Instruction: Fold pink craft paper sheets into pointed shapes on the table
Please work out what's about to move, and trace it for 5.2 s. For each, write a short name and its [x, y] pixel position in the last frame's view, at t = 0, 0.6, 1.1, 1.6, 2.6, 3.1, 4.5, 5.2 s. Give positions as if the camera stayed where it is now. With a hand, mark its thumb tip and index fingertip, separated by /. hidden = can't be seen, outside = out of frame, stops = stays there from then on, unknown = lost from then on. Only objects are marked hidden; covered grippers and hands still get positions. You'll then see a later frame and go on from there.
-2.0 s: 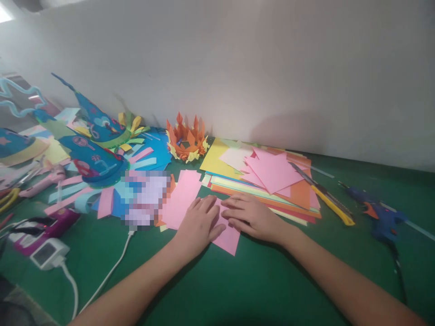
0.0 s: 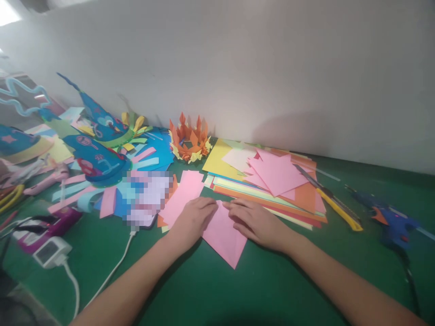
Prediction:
left hand: [213, 211]/[221, 211] [211, 213]/[222, 207] [213, 213]/[222, 207] [214, 214]/[223, 207] [212, 215]/[225, 207] [211, 214]/[224, 205] [220, 221]/[222, 219] [220, 221]/[222, 219]
right hand: [235, 224]/[230, 220] [236, 224]/[222, 216] [236, 224]/[221, 216] [236, 225]/[222, 215] [235, 224]/[224, 218] [235, 224]/[224, 218] [240, 218]/[230, 218] [248, 218]/[233, 213]

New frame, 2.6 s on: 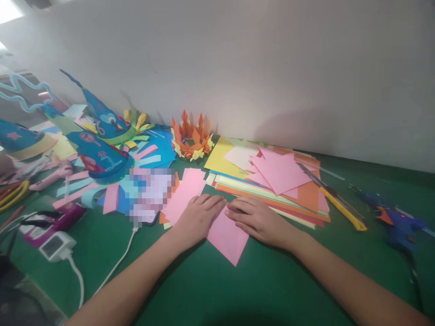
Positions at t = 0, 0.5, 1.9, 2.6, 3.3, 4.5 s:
left hand: [214, 213]/[227, 205] [212, 212]/[226, 202] [222, 219]/[224, 216] [222, 219]/[223, 217] [221, 218]/[224, 217] [210, 208]/[205, 191]
right hand: [236, 222]/[226, 216] [237, 222]/[226, 216] [242, 215]/[232, 215] [250, 216]/[235, 210] [252, 216]/[252, 211] [235, 226]/[229, 224]

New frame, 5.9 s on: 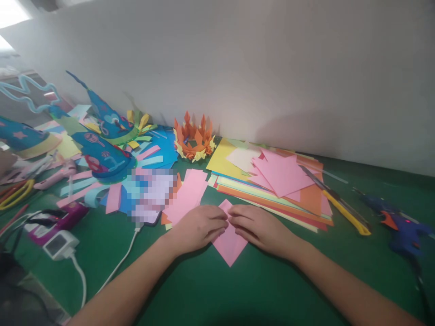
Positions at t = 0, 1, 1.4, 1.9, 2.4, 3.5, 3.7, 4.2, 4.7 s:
left hand: [226, 228]/[229, 230] [227, 228]/[227, 232] [228, 228]/[229, 232] [218, 227]/[229, 229] [222, 227]/[228, 228] [211, 222]/[214, 226] [209, 222]/[211, 229] [205, 225]/[206, 226] [224, 227]/[222, 230]
right hand: [237, 228]/[230, 226] [239, 226]/[229, 217] [238, 226]/[224, 212] [237, 224]/[221, 210] [237, 225]/[223, 216] [238, 225]/[223, 216] [238, 226]/[223, 216] [237, 226]/[224, 217] [232, 230]/[229, 213]

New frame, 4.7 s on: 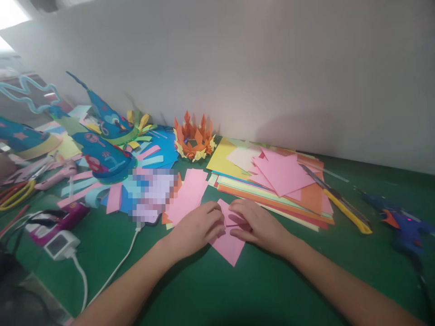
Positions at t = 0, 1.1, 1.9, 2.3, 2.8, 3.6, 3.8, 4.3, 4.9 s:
left hand: [224, 227]/[223, 229] [222, 220]/[232, 218] [225, 218]/[232, 215] [223, 218]/[233, 205] stops
right hand: [232, 230]/[229, 213] [244, 205]/[239, 206] [246, 212]/[237, 213] [246, 213]/[237, 215] [245, 213]/[237, 214] [244, 213]/[237, 214] [244, 214]/[237, 214] [245, 213]/[238, 214] [237, 209]/[226, 200]

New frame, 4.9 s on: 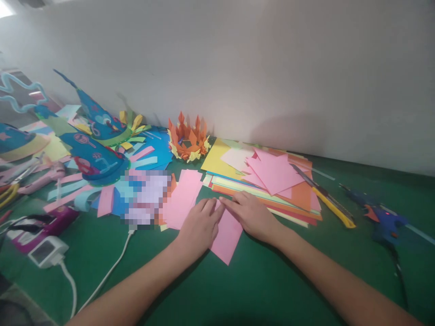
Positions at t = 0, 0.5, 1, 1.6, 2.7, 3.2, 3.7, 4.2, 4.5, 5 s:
left hand: [215, 219]/[225, 204] [214, 220]/[227, 206] [215, 219]/[227, 207] [216, 217]/[224, 209] [203, 207]/[201, 200] [205, 208]/[206, 214] [205, 214]/[208, 224] [206, 215]/[210, 223] [205, 216]/[211, 225] [207, 217]/[214, 224]
right hand: [231, 208]/[221, 200] [232, 207]/[227, 205] [249, 201]/[240, 203] [233, 216]/[226, 215] [231, 221]/[225, 219] [232, 221]/[218, 212] stops

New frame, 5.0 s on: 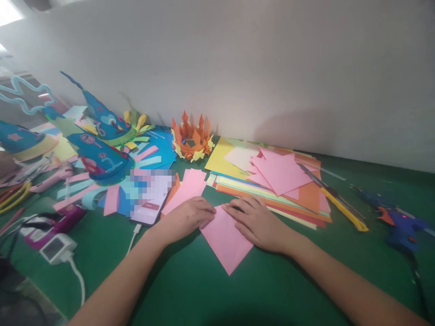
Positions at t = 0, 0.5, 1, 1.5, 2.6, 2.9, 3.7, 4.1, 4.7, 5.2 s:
folded pink paper sheet: [227, 236] [227, 237] [227, 237] [227, 237] [228, 238] [228, 239] [229, 239] [229, 239] [231, 221] [230, 215]
left hand: [211, 218]/[218, 224] [212, 219]/[214, 228] [211, 216]/[214, 227] [210, 216]/[212, 226] [211, 213]/[209, 207] [212, 215]/[215, 214] [220, 221]/[221, 227] [221, 221]/[221, 217] [215, 209]/[212, 205] [223, 221]/[223, 209]
right hand: [237, 222]/[223, 210] [237, 221]/[223, 210] [237, 220]/[224, 207] [238, 221]/[225, 208] [237, 221]/[224, 207] [238, 221]/[223, 206] [238, 222]/[225, 206] [237, 221]/[226, 201] [244, 216]/[240, 189] [246, 210]/[242, 214]

